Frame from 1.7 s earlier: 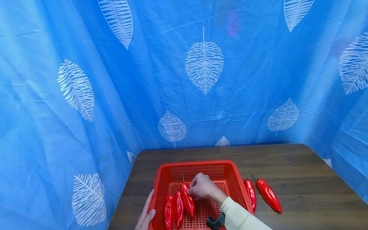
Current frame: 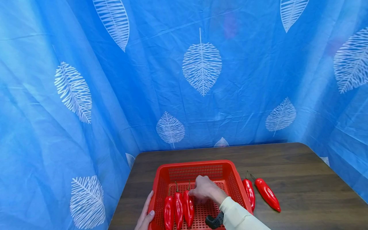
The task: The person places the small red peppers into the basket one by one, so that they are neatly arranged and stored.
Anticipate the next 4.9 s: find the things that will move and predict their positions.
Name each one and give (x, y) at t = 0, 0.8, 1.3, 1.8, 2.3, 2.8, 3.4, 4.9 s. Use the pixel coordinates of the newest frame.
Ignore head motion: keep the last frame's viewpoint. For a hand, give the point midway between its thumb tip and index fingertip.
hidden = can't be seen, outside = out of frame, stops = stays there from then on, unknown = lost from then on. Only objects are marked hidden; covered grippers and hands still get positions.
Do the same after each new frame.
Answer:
right hand: (192, 197) (195, 188) (210, 175) (232, 168) (252, 168) (269, 171) (283, 178) (278, 182)

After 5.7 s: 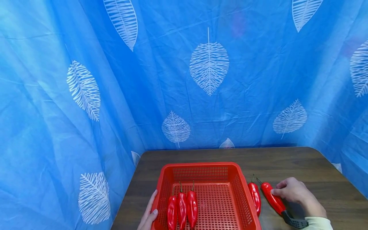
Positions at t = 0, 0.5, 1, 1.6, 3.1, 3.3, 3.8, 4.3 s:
small red pepper: (273, 198) (274, 198) (275, 199) (274, 190) (214, 185) (210, 188) (203, 196) (204, 199)

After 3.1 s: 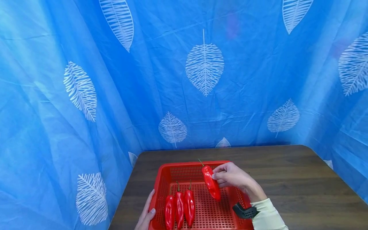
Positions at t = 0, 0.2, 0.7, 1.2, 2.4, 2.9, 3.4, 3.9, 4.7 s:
small red pepper: (211, 183) (207, 186) (200, 195) (201, 197) (201, 209) stops
right hand: (214, 177) (208, 181) (202, 189) (202, 193) (203, 202) (203, 200) (203, 193) (215, 183) (248, 174)

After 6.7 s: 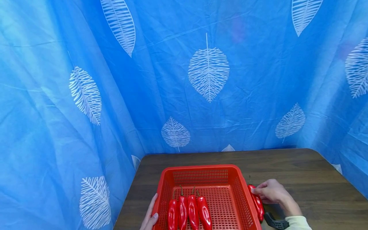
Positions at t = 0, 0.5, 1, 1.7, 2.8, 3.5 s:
small red pepper: (257, 202) (257, 202) (262, 196) (258, 192) (218, 197) hidden
right hand: (255, 193) (258, 192) (266, 185) (263, 180) (220, 183) unknown

